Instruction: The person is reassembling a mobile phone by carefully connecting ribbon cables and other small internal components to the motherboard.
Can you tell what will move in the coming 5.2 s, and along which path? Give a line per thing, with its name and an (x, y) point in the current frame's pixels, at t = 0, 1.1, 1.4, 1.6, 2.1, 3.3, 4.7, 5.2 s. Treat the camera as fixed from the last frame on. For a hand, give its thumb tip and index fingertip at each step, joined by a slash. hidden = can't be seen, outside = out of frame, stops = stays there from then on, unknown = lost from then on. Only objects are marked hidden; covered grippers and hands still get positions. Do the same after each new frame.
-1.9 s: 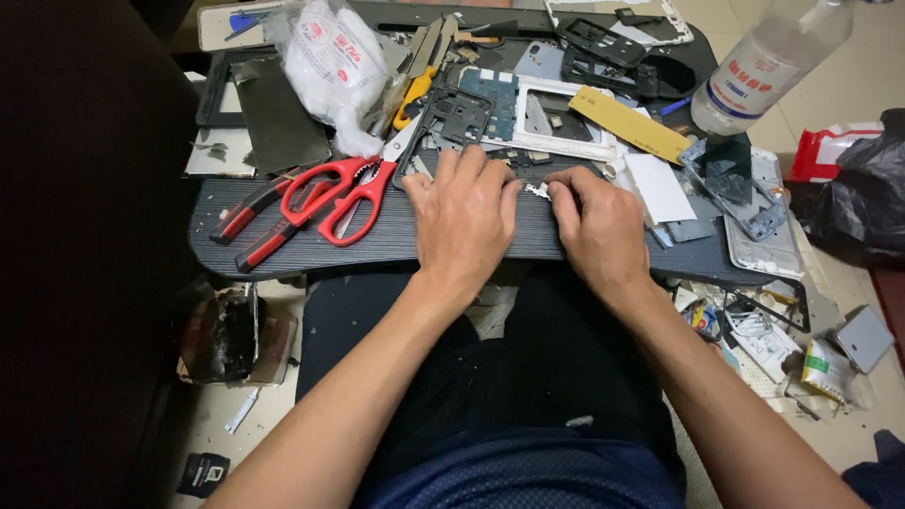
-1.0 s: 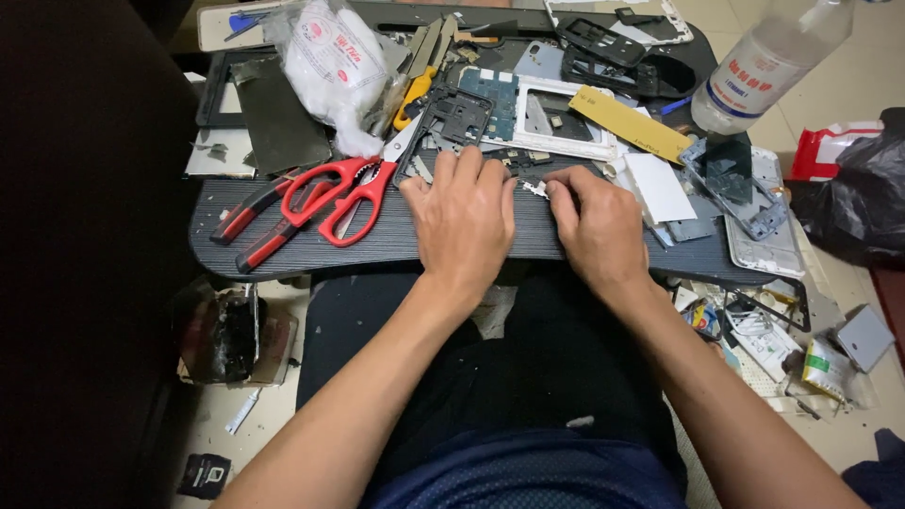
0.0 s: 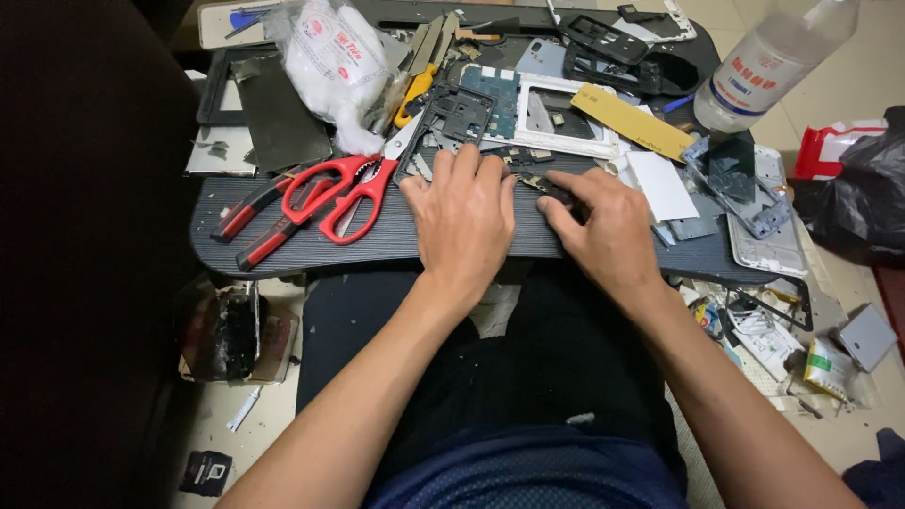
left hand: (511, 174)/(500, 177) (525, 185)/(517, 187) (523, 187)/(515, 188) (521, 185)/(513, 188) (525, 191)/(518, 192) (522, 181)/(511, 178) (523, 181)/(513, 178) (515, 184)/(505, 185)

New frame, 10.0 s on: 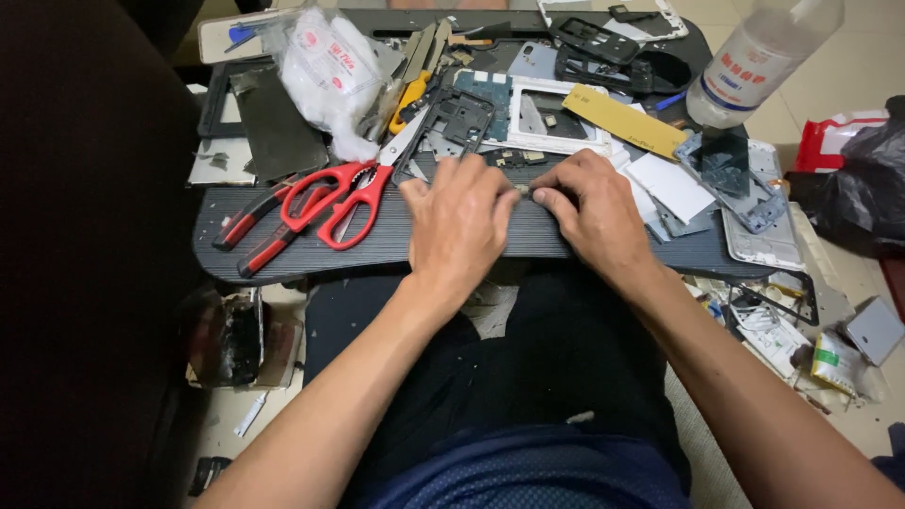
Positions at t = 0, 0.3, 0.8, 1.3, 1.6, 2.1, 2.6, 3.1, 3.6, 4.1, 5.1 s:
right hand: (536, 193)/(538, 185) (533, 191)/(534, 185) (530, 194)/(539, 187) (530, 204)/(543, 198) stops

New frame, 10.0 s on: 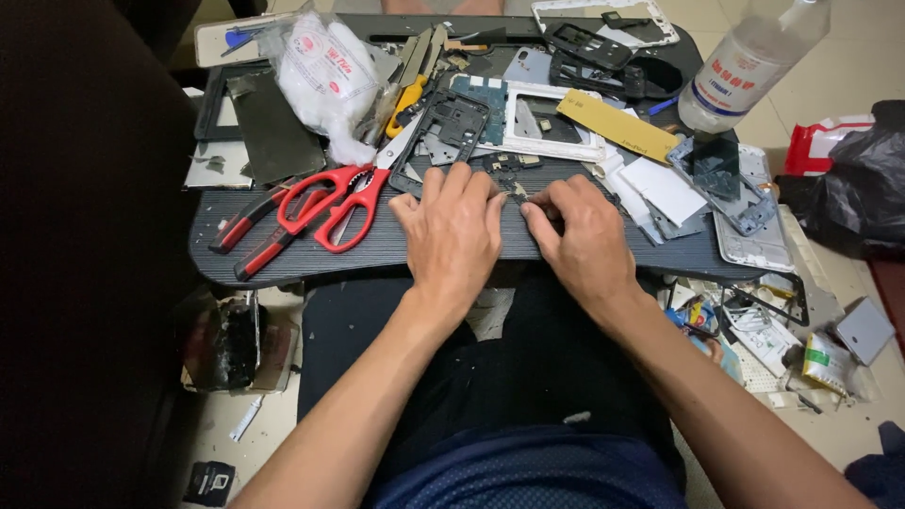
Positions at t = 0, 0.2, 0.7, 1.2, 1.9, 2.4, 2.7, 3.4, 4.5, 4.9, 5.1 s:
small black circuit board: (519, 191) (518, 191) (519, 189) (519, 190) (520, 191) (518, 191) (518, 192) (520, 190) (521, 191) (531, 193) (539, 190)
left hand: (501, 197)/(488, 201) (499, 195)/(489, 198) (497, 193)/(486, 197) (498, 198)/(486, 199) (502, 199)/(490, 202) (498, 196)/(487, 199) (498, 196)/(487, 199) (500, 197)/(489, 200) (502, 198)/(490, 200) (498, 201)/(490, 195) (486, 211)/(505, 189)
right hand: (526, 209)/(538, 205) (525, 208)/(537, 205) (527, 206)/(537, 205) (528, 208)/(538, 206) (525, 207)/(538, 208) (525, 209)/(538, 207) (528, 209)/(539, 207) (529, 206)/(540, 207) (529, 208)/(540, 206) (536, 207)/(547, 195) (550, 209)/(554, 198)

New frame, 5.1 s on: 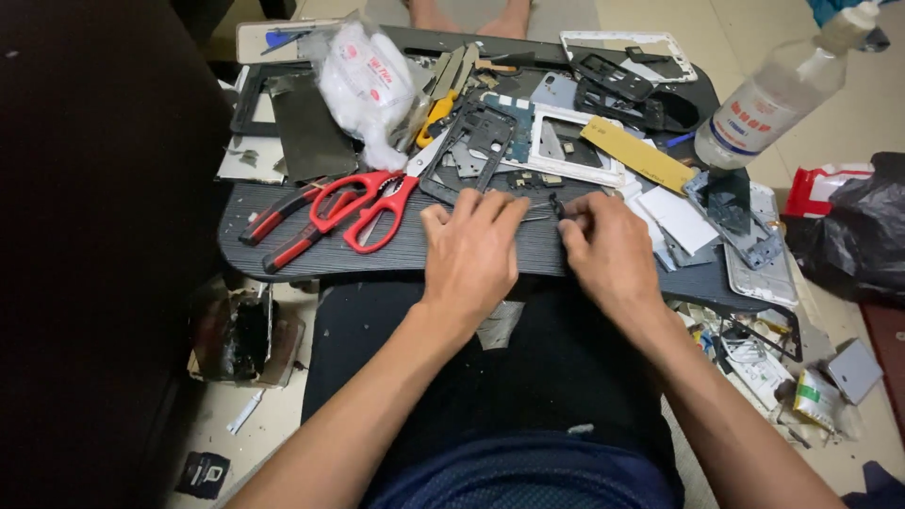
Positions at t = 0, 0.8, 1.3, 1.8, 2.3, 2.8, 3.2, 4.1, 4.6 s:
small black circuit board: (557, 208) (537, 203) (562, 202) (552, 207) (556, 203) (548, 206) (538, 210) (531, 203) (526, 199)
black phone midframe: (471, 151) (471, 151) (471, 151) (471, 151) (471, 151) (471, 151) (516, 164) (495, 173) (497, 169)
thin silver metal blade: (534, 216) (499, 216) (517, 227) (517, 227) (517, 227) (517, 227) (517, 227) (517, 227) hidden
left hand: (508, 226)/(527, 206) (469, 225)/(471, 213) (438, 200)/(451, 184) (443, 215)/(438, 192) (446, 243)/(440, 228) (448, 240)/(444, 234) (503, 194)/(506, 183) (505, 207)/(508, 207) (512, 207)/(518, 202)
right hand: (567, 227)/(572, 216) (548, 212)/(550, 210) (572, 206)/(560, 208) (566, 219)/(559, 205) (568, 215)/(561, 200) (563, 218)/(554, 204) (554, 218)/(538, 212) (540, 215)/(529, 216) (535, 211)/(524, 218)

